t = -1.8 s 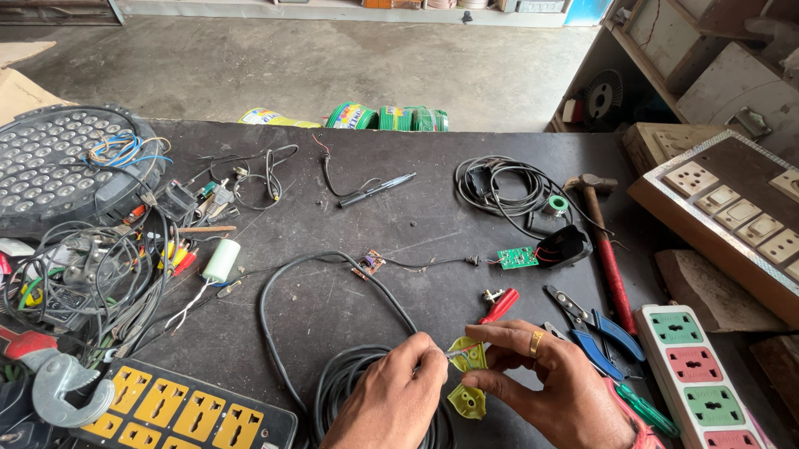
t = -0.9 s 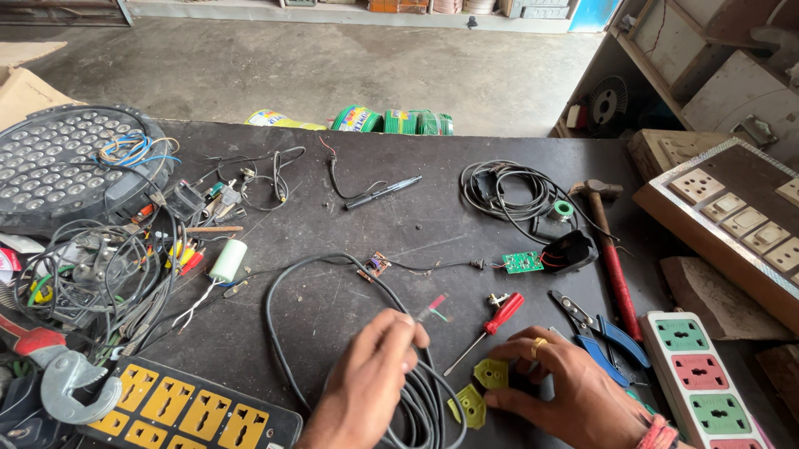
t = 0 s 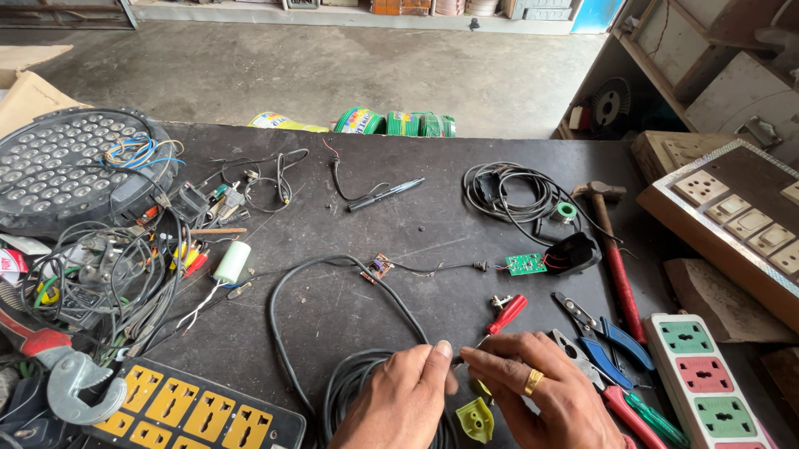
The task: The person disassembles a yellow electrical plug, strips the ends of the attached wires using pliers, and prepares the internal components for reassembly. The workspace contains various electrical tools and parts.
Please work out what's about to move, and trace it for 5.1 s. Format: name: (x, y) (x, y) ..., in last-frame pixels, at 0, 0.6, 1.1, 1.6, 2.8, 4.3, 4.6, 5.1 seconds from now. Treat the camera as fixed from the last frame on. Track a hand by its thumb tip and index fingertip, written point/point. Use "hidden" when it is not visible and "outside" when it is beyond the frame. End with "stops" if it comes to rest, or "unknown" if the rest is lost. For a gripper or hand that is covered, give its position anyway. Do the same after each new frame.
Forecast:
thick black coiled cable: (371, 362) (373, 364) (395, 365) (367, 357) (378, 352) (381, 360) (382, 359) (373, 357)
left hand: (440, 348)/(438, 391) (460, 350)/(437, 388) (444, 323)/(435, 354) (431, 316)/(423, 345) (486, 343)/(453, 320) (480, 343)/(475, 334) (478, 344)/(471, 333) (477, 356)/(467, 314)
right hand: (483, 384)/(468, 352) (483, 375)/(478, 371) (517, 371)/(502, 379) (557, 329)/(551, 317) (512, 342)/(500, 327) (514, 346)/(496, 336) (513, 347)/(495, 339) (512, 354)/(499, 344)

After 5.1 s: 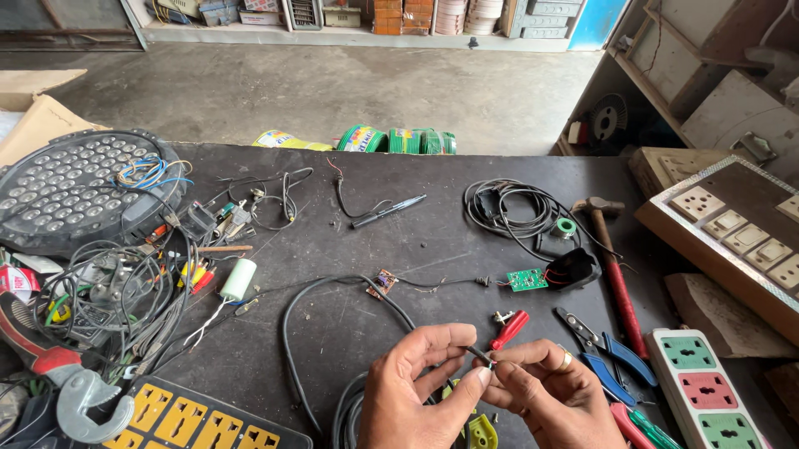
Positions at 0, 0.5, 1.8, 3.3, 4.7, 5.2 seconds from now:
thick black coiled cable: (377, 374) (378, 374) (348, 385) (427, 372) (389, 359) (398, 357)
left hand: (479, 373)/(469, 331) (479, 373)/(466, 330) (414, 347)/(411, 342) (479, 365)/(474, 361) (446, 360)/(445, 342) (460, 374)/(460, 349)
right hand: (514, 371)/(501, 360) (508, 370)/(491, 358) (558, 327)/(551, 325) (468, 389)/(475, 402) (492, 405)/(492, 376) (492, 399)/(488, 365)

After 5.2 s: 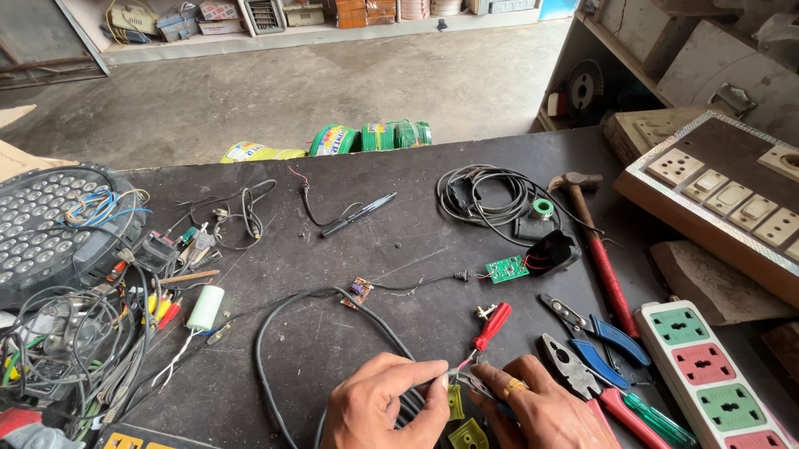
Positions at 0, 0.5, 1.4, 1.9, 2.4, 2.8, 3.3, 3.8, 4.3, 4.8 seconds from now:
thick black coiled cable: (372, 380) (370, 386) (369, 385) (369, 389) (364, 392) (365, 393) (356, 396) (356, 401) stops
small blue-handled cutting pliers: (497, 402) (499, 404) (507, 399) (542, 384) (533, 382) (533, 373) (530, 374) (540, 375) (525, 381) (527, 390)
left hand: (441, 390)/(440, 363) (452, 385)/(450, 362) (445, 367)/(437, 355) (452, 378)/(452, 367) (465, 405)/(467, 394) (461, 389)/(463, 379) (452, 383)/(453, 358) (449, 380)/(456, 368) (447, 372)/(448, 365) (439, 370)/(450, 363)
right hand: (483, 408)/(477, 370) (483, 404)/(501, 381) (505, 398)/(501, 367) (494, 388)/(486, 357) (510, 407)/(500, 396) (502, 379)/(497, 390) (485, 381)/(484, 374) (488, 392)/(491, 373) (477, 397)/(477, 387) (481, 396)/(476, 386)

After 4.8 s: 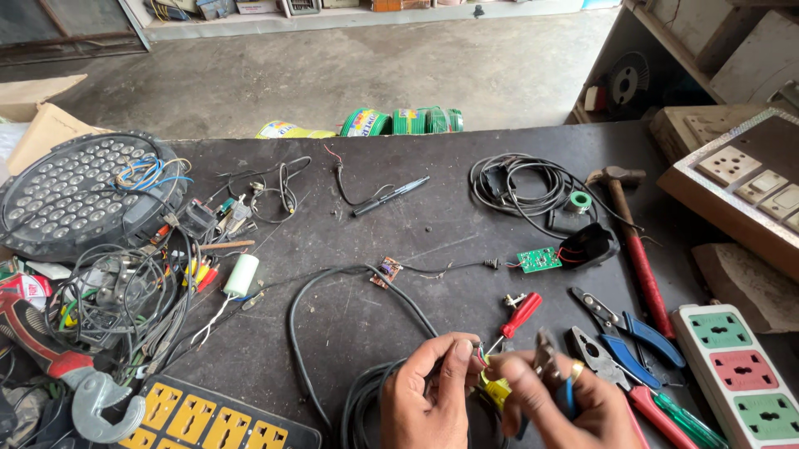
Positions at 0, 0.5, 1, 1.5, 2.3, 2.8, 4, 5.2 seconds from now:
small blue-handled cutting pliers: (553, 372) (541, 363) (547, 363) (526, 391) (549, 355) (551, 352) (521, 364) (518, 381)
left hand: (466, 344)/(476, 339) (479, 342)/(485, 324) (483, 357)/(479, 335) (479, 371)/(471, 351) (472, 360)/(474, 349) (484, 352)/(484, 351) (462, 337)/(465, 335) (472, 353)/(473, 345)
right hand: (505, 373)/(500, 364) (509, 364)/(491, 369) (501, 371)/(503, 356) (488, 396)/(481, 363) (508, 370)/(504, 367) (528, 356)/(518, 357) (503, 372)/(508, 336) (507, 397)/(499, 358)

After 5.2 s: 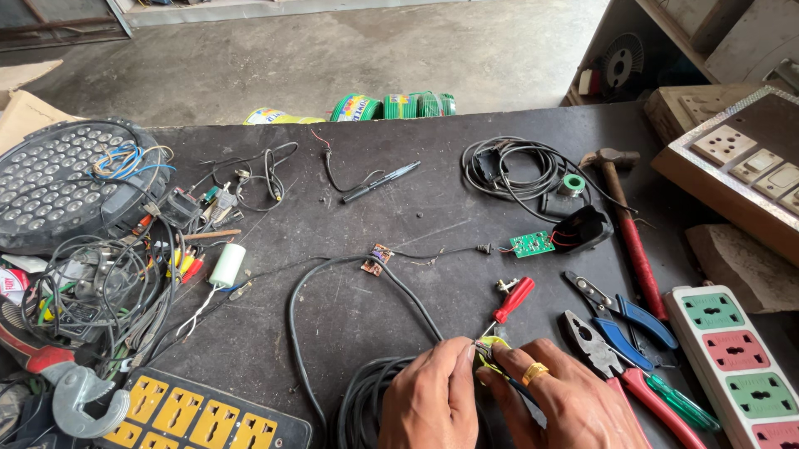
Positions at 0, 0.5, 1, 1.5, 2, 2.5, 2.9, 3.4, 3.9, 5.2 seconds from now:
small blue-handled cutting pliers: (512, 377) (529, 379) (515, 371) (506, 379) (517, 374) (515, 369) (513, 368) (515, 367) (516, 379) (513, 384)
left hand: (465, 349)/(466, 341) (451, 341)/(462, 348) (455, 334)/(454, 343) (459, 341)/(462, 339) (458, 334)/(461, 344) (458, 334)/(470, 339) (470, 344)/(475, 343) (462, 342)/(466, 355) (458, 328)/(476, 345) (466, 333)/(481, 328)
right hand: (501, 393)/(493, 353) (494, 368)/(496, 371) (508, 386)/(489, 338) (485, 386)/(486, 349) (490, 372)/(494, 338) (494, 377)/(492, 332) (494, 383)/(492, 335) (497, 377)/(497, 333) (512, 355)/(495, 377) (514, 345)/(488, 381)

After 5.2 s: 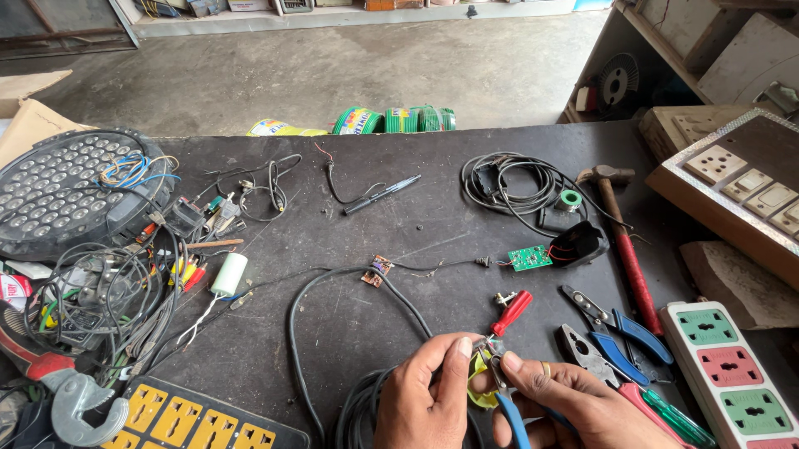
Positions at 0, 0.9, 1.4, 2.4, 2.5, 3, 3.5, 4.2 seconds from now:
small blue-handled cutting pliers: (509, 392) (520, 394) (516, 397) (509, 403) (512, 399) (527, 380) (514, 375) (513, 377)
left hand: (464, 341)/(479, 336) (479, 347)/(491, 341) (476, 354)/(484, 348) (465, 357)/(470, 346) (471, 354)/(474, 346) (451, 336)/(461, 339) (458, 335)/(460, 345) (463, 344)/(465, 348)
right hand: (510, 353)/(485, 389) (519, 361)/(495, 392) (516, 369)/(492, 387) (501, 372)/(481, 388) (484, 385)/(480, 387) (509, 383)/(508, 362) (506, 392)/(500, 335) (513, 404)/(500, 337)

